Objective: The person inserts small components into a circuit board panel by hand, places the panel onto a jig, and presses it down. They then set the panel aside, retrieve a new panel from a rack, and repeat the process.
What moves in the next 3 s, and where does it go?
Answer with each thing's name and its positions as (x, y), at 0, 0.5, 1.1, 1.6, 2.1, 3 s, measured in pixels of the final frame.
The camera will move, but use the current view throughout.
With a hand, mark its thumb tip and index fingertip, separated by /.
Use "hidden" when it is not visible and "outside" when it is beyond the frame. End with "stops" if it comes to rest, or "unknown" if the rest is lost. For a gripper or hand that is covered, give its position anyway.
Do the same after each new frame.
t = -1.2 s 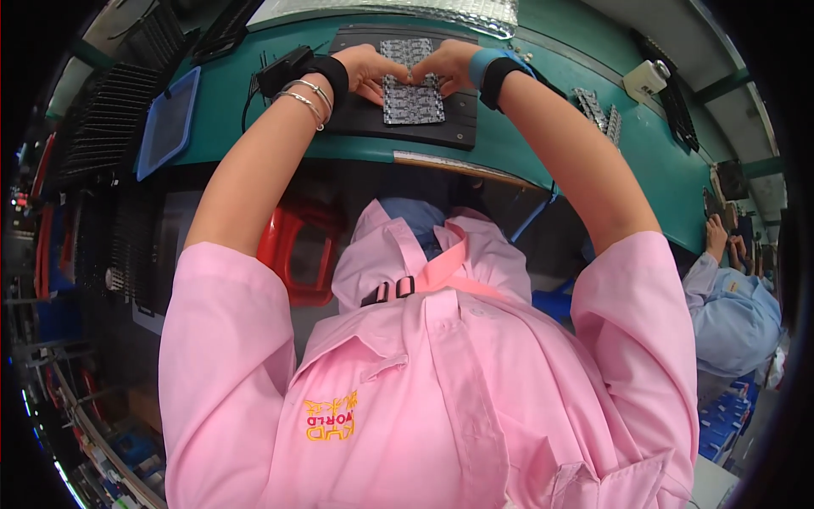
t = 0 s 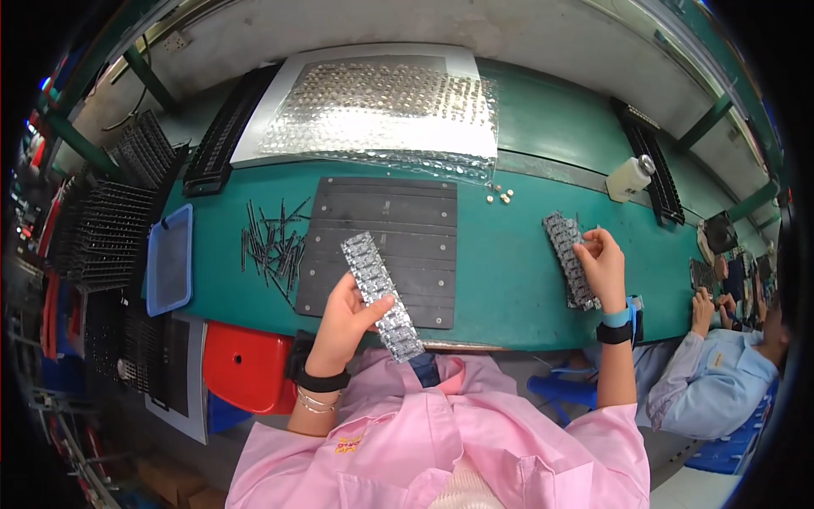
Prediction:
circuit board strip: (382, 296) (410, 277) (375, 286) stops
left hand: (390, 296)/(386, 272) (409, 287)/(405, 272) (373, 290)/(371, 274) stops
right hand: (583, 242)/(589, 237) (542, 151)/(534, 140) (499, 127)/(499, 128) (516, 94)/(513, 101) (501, 114)/(504, 112) (503, 109)/(505, 108)

